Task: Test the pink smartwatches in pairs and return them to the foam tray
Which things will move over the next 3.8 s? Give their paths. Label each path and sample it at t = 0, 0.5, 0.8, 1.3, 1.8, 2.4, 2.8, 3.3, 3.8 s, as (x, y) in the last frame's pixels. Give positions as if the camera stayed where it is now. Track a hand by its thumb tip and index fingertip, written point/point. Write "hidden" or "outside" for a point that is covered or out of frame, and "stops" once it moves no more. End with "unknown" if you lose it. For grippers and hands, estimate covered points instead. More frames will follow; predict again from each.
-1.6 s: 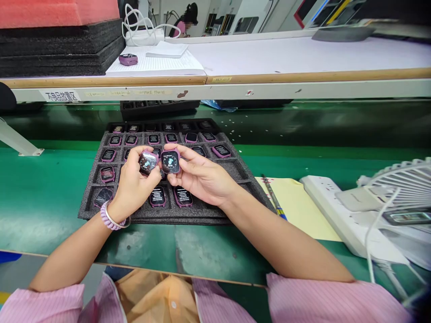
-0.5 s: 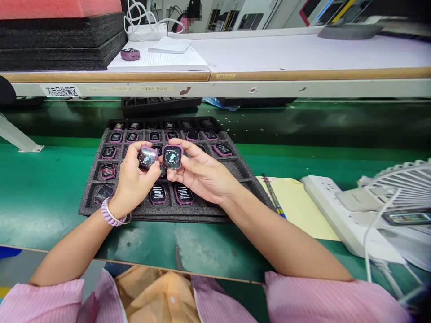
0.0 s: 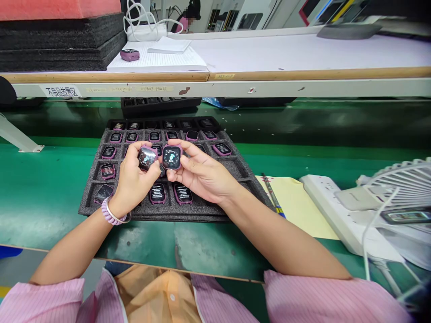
pink smartwatch: (147, 157) (149, 159) (151, 153) (156, 159) (157, 161) stops
pink smartwatch: (172, 157) (171, 159) (177, 153) (177, 158) stops
left hand: (155, 162)/(150, 146) (159, 162)/(152, 148) (160, 157)/(153, 143) (161, 162)/(155, 148) (162, 165)/(155, 151) (164, 164)/(156, 151) (162, 159)/(158, 150) (162, 162)/(160, 152) (162, 163)/(159, 151)
right hand: (179, 159)/(169, 144) (175, 161)/(168, 145) (181, 153)/(173, 140) (176, 165)/(172, 147) (173, 164)/(171, 149) (177, 171)/(171, 149) (174, 160)/(173, 149) (173, 162)/(173, 151) (175, 164)/(172, 151)

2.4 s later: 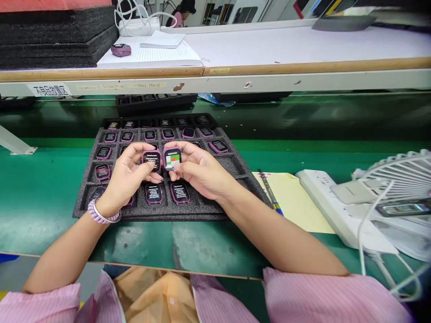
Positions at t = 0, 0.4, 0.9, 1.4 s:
right hand: (172, 171)/(166, 148) (169, 160)/(168, 149) (168, 162)/(168, 150) (170, 164)/(167, 150)

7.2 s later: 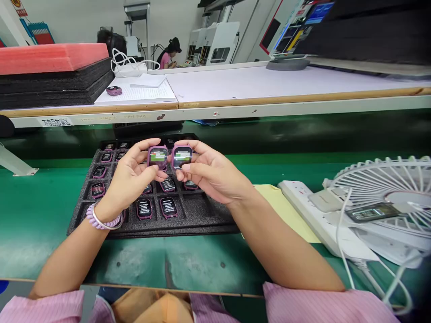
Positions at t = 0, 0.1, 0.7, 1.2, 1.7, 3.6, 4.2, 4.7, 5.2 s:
pink smartwatch: (158, 157) (160, 158) (162, 161) (158, 154) (142, 124) (112, 127) (132, 139) (148, 149) (199, 196)
pink smartwatch: (182, 157) (182, 158) (182, 160) (178, 155) (170, 123) (214, 124) (216, 150) (217, 171) (223, 192)
left hand: (165, 167)/(159, 142) (164, 166)/(161, 143) (162, 166)/(163, 145) (162, 167)/(159, 137) (156, 140)/(142, 101) (125, 139)/(125, 113) unknown
right hand: (178, 170)/(175, 146) (177, 169)/(175, 147) (177, 172)/(175, 149) (182, 148)/(172, 141) (168, 127)/(163, 107) (197, 128)/(194, 113) unknown

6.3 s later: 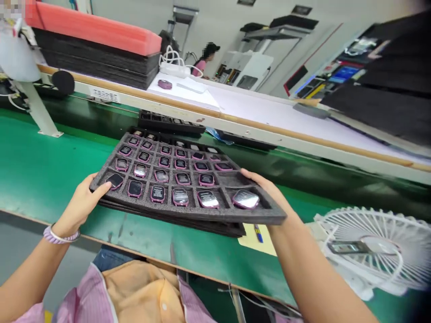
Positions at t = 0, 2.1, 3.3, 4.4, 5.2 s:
pink smartwatch: (246, 198) (17, 202) hidden hidden hidden
black foam tray of watches: (175, 176) (25, 167) stops
black foam tray of watches: (176, 220) (168, 216) (170, 205) stops
pink smartwatch: hidden (130, 152) (161, 146) (160, 150) (161, 150)
pink smartwatch: hidden (146, 157) (178, 146) stops
left hand: (114, 180)/(108, 174) (81, 201)/(86, 196) (168, 150)/(165, 143) stops
right hand: (235, 172)/(227, 168) (217, 190)/(218, 191) (176, 150)/(173, 144) (181, 149)/(172, 145) (182, 149)/(173, 146)

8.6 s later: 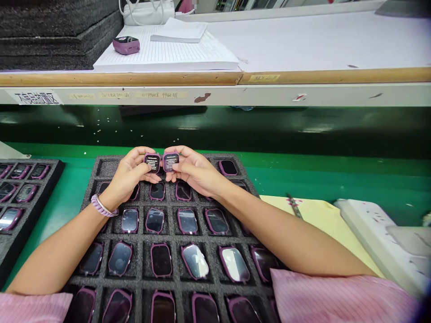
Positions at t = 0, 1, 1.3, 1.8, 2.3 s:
right hand: (169, 170)/(166, 153) (170, 173)/(166, 151) (169, 158)/(168, 153) (168, 165)/(168, 153) (170, 166)/(167, 154)

